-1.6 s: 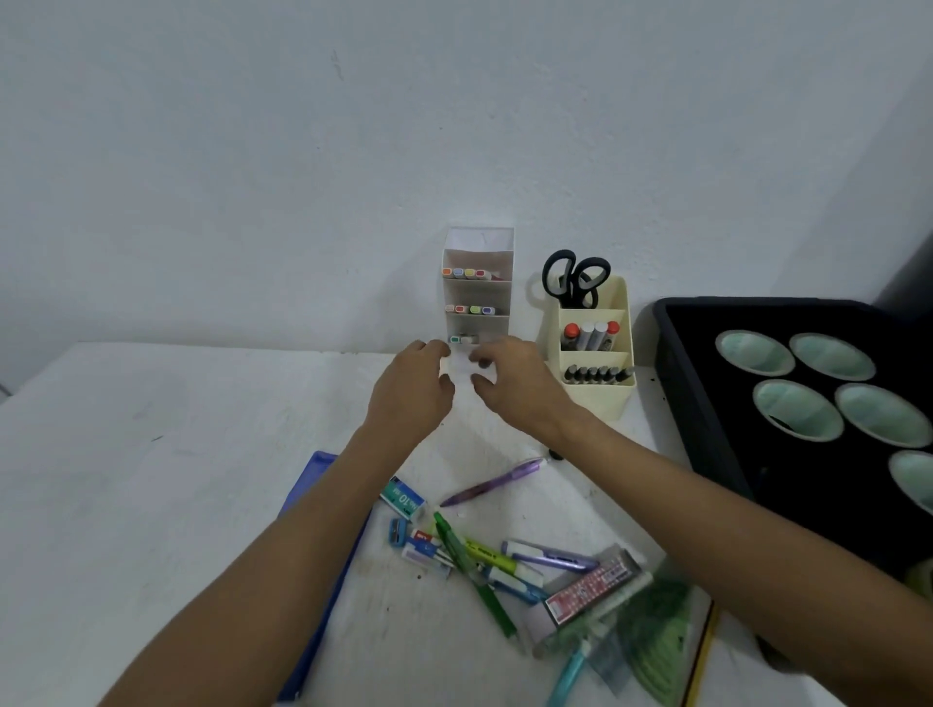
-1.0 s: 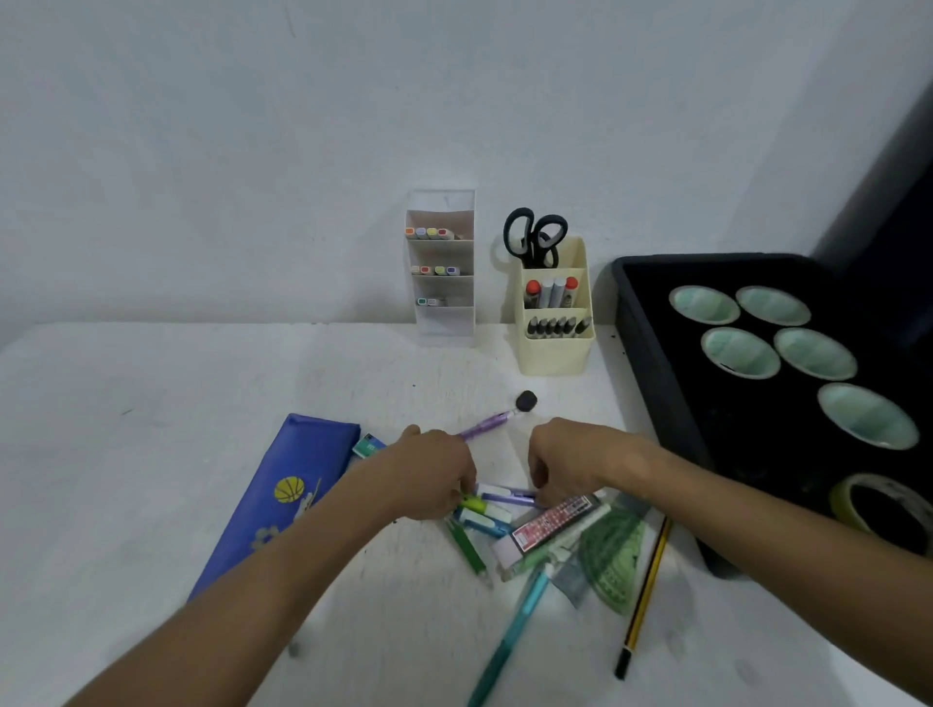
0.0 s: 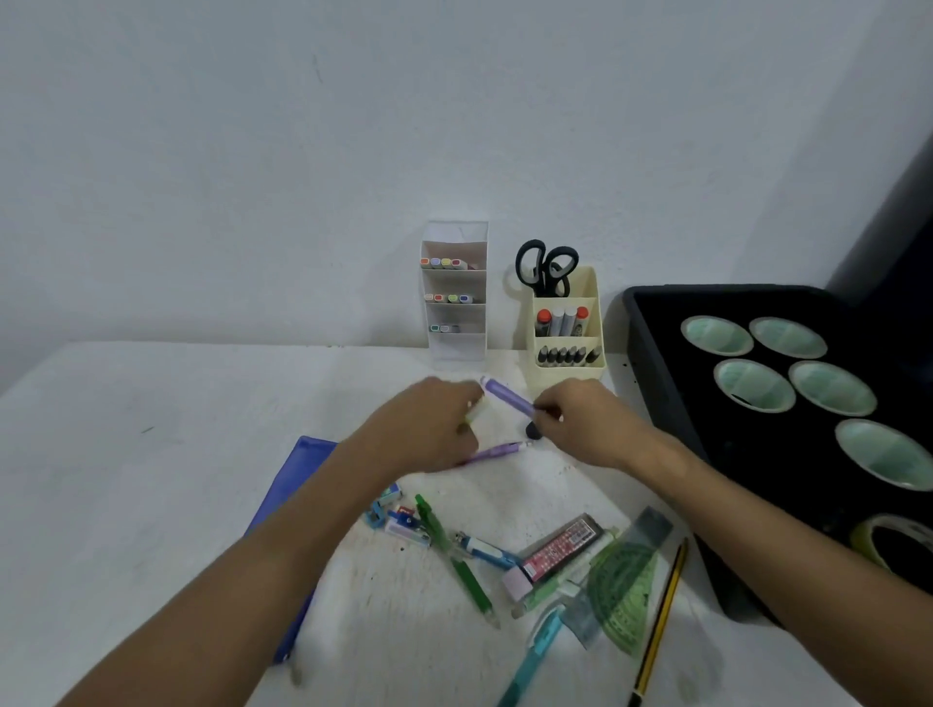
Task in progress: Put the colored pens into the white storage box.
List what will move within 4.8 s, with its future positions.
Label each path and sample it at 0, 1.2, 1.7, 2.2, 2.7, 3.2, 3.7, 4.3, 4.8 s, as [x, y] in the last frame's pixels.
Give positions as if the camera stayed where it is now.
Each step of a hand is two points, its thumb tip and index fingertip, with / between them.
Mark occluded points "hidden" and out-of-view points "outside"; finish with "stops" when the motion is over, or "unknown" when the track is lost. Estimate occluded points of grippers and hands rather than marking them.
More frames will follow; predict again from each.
yellow-green marker: [474, 411] [458, 326] stops
purple marker: [510, 396] [468, 327] stops
blue marker: [488, 552] [488, 552] [488, 552] [485, 552] [495, 393] [477, 330] stops
left hand: [469, 429]/[471, 412] [448, 326]/[458, 322] [438, 385]/[437, 369] [432, 427]/[424, 401] stops
right hand: [533, 409]/[536, 430] [475, 328]/[467, 326] [465, 425]/[470, 418] [484, 565]/[508, 540] [478, 374]/[474, 371] [485, 337]/[482, 345] [468, 329]/[483, 323] [476, 335]/[483, 329] [460, 316]/[477, 332]

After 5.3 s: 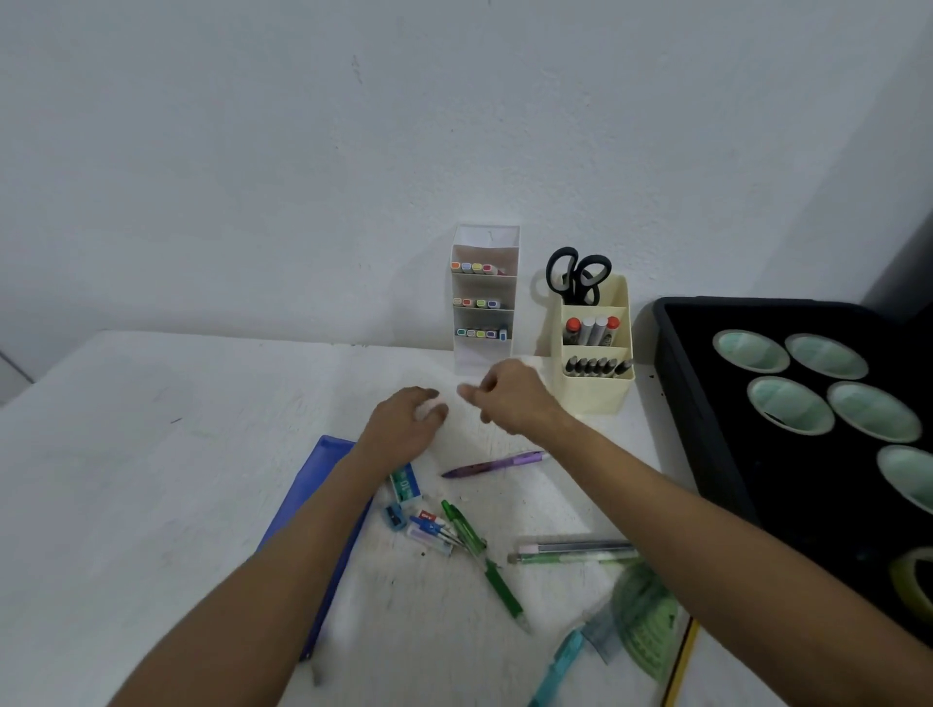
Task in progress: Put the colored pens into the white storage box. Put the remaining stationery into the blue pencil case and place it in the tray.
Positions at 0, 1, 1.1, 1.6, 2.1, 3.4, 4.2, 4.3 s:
blue mesh pencil case: [309, 528] [352, 467] [397, 450] [590, 469] [673, 470] [682, 503] stops
clear gray ruler: [624, 612] [624, 612] [624, 612] [624, 612] [624, 612] [670, 483] stops
green protractor: [646, 620] [646, 620] [646, 620] [646, 620] [646, 620] [646, 620] [646, 597] [643, 596]
left hand: [444, 406]/[435, 391] [317, 445]/[337, 443] [362, 430]/[381, 428] [593, 428]/[573, 449] [620, 500]/[589, 514] [664, 485]/[660, 506] [651, 614]/[618, 580] [641, 612]/[617, 571]
right hand: [460, 383]/[479, 405] [390, 437]/[405, 416] [428, 423]/[455, 405] [593, 453]/[572, 411] [705, 437]/[667, 400] [689, 441]/[668, 430] stops

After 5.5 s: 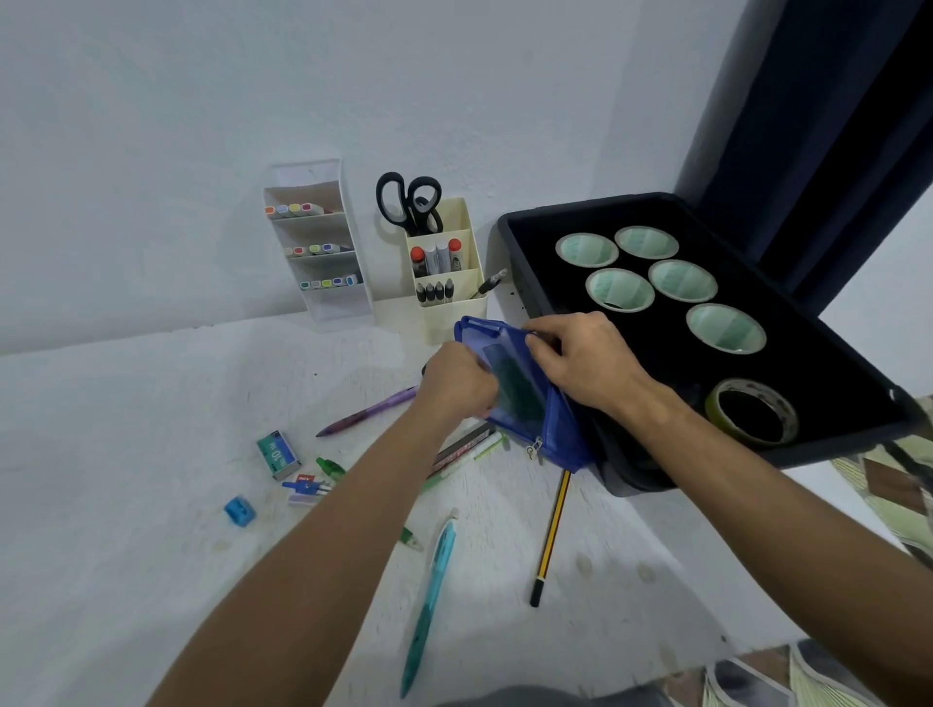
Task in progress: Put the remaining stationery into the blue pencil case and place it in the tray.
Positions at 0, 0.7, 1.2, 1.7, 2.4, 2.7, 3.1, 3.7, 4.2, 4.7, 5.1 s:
yellow and black pencil: [553, 532] [548, 527] [472, 472] [469, 395] [513, 381] stops
flat lead case with red label: [461, 445] [461, 445] [461, 445] [461, 445] [461, 445] [449, 445] [438, 434] [520, 392] [525, 372] hidden hidden
light green clear pen: [459, 462] [459, 462] [459, 462] [459, 462] [459, 462] [459, 462] [459, 462] [459, 462] [459, 462] [459, 462] [432, 463]
left hand: [486, 392]/[490, 388] [561, 502]/[521, 521] [486, 473]/[462, 469] [486, 389]/[465, 397] [470, 376]/[472, 386] [466, 462]/[455, 450] [441, 435]/[441, 433] [515, 368]/[514, 380] [473, 370]/[459, 378] [481, 355]/[483, 377] [468, 470]/[449, 460]
right hand: [531, 332]/[521, 337] [529, 330]/[524, 340] [532, 319]/[523, 311] [528, 328]/[527, 338] [529, 327]/[529, 337] [525, 330]/[521, 328] [527, 338]/[524, 345] [535, 332]/[529, 328] [532, 329]/[527, 323] [529, 338]/[528, 332] [524, 335]/[524, 338]

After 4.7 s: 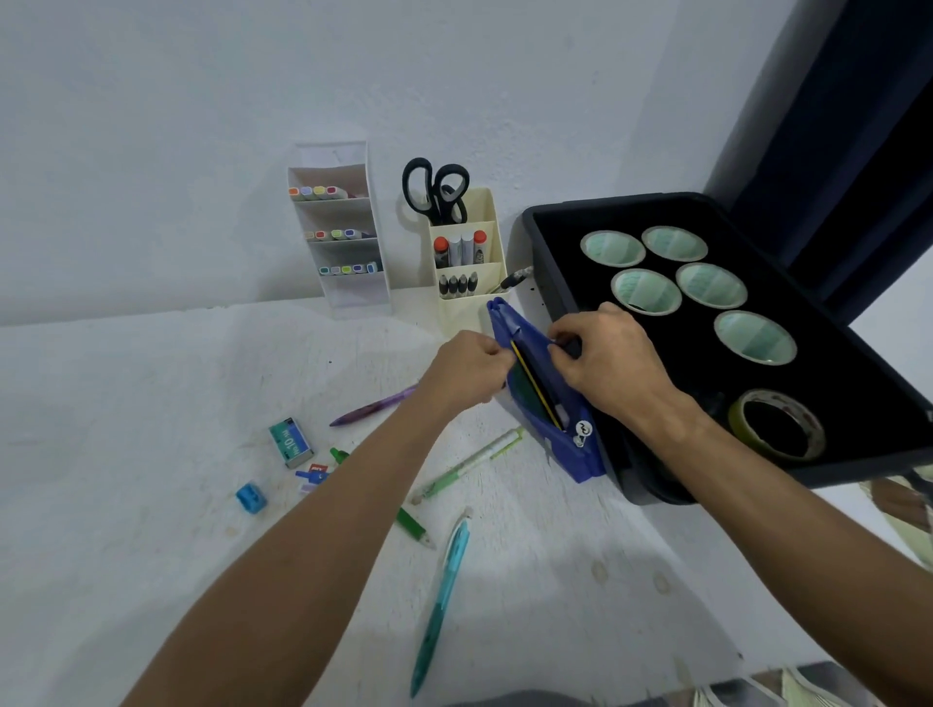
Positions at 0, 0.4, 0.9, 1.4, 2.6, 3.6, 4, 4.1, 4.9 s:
blue mesh pencil case: [548, 394] [540, 395] [540, 395] [542, 398] [536, 409] [539, 406] [536, 405] [536, 405] [545, 407]
light green clear pen: [468, 465] [465, 468] [490, 385] [530, 387] [527, 390] [527, 390] [527, 390] [527, 390] hidden
teal pen: [442, 603] [442, 603] [442, 603] [442, 603] [480, 432] [527, 410] stops
purple pen: [378, 405] [378, 405] [378, 405] [378, 405] [378, 405] [378, 405] [401, 397] [400, 396] [519, 379]
left hand: [503, 353]/[503, 375] [484, 470]/[464, 458] [492, 378]/[482, 389] [503, 372]/[500, 377] [455, 355]/[447, 371] [478, 339]/[466, 354] [390, 401]/[384, 400] [384, 399]/[383, 399] [527, 384]/[521, 394]
right hand: [555, 339]/[553, 332] [549, 335]/[549, 338] [549, 333]/[549, 336] [549, 334]/[545, 333] [537, 346]/[533, 334] [545, 340]/[539, 335] stops

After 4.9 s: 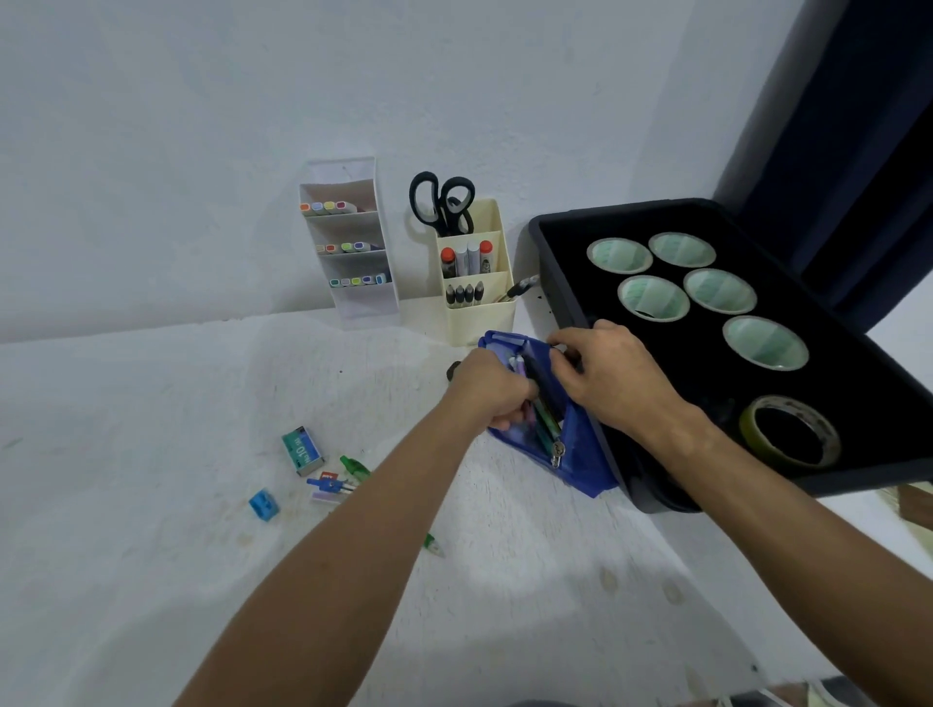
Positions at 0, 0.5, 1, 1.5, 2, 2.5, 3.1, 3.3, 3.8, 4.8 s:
blue mesh pencil case: [551, 414] [544, 412] [541, 409] [542, 410] [550, 415] [543, 414] [491, 426] [451, 428] [462, 423] [465, 410]
small round black sharpener: [453, 370] [453, 370] [462, 359] [471, 347] [441, 357] [412, 367] stops
small blue sharpener: [264, 504] [264, 504] [264, 504] [264, 504] [264, 504] [264, 504] [264, 504] [316, 485] [454, 432] hidden
left hand: [533, 391]/[527, 401] [493, 397]/[474, 395] [467, 355]/[465, 365] [475, 353]/[467, 353] [530, 361]/[531, 358] [496, 367]/[509, 354] [287, 482]/[268, 474] [282, 495]/[255, 498] [457, 428]/[448, 435] [396, 381]/[414, 398]
right hand: [553, 345]/[546, 337] [555, 346]/[550, 343] [550, 350]/[543, 343] [551, 345]/[544, 344] [550, 347]/[543, 341] [547, 349]/[538, 342] [499, 347]/[498, 367] [460, 348]/[449, 351] [456, 352]/[450, 358] [457, 364]/[450, 360]

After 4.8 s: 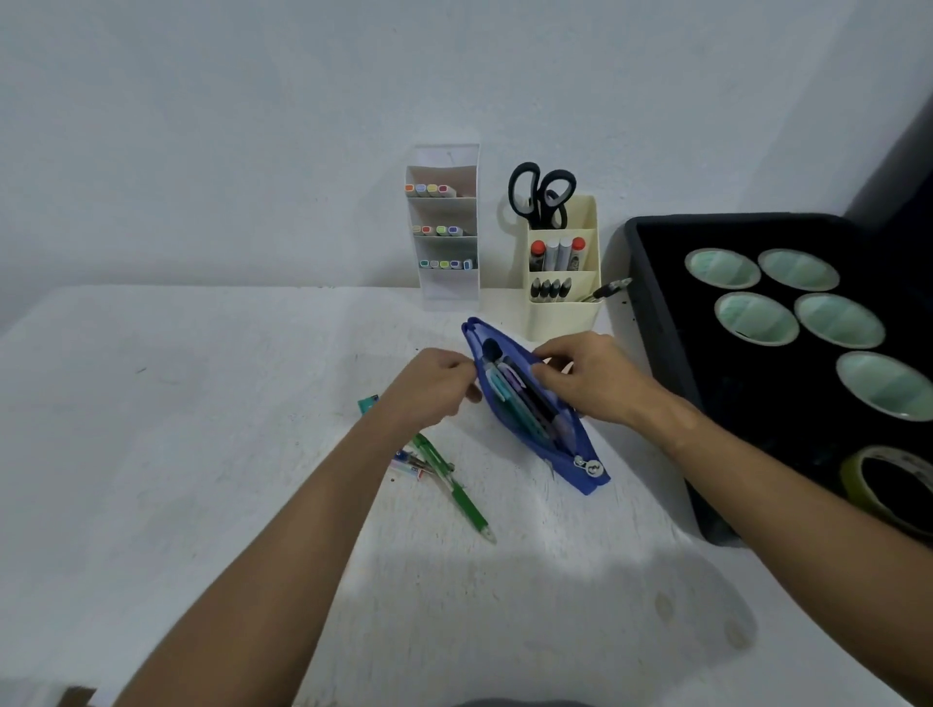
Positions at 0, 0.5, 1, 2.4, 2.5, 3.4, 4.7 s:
blue mesh pencil case: [535, 405] [530, 409] [536, 412] [521, 417] [522, 416] [536, 413] [479, 359]
dark green pen: [452, 485] [456, 468] [517, 397] [519, 417] [519, 417] [519, 417] hidden
blue and metal drawing compass: [415, 462] [415, 462] [415, 462] [423, 466] [425, 439] [517, 392] hidden
left hand: [472, 365]/[486, 385] [430, 451]/[445, 442] [474, 362]/[501, 349] [397, 448]/[406, 442] [396, 423]/[406, 418] [496, 377]/[508, 365] [408, 311]/[393, 300]

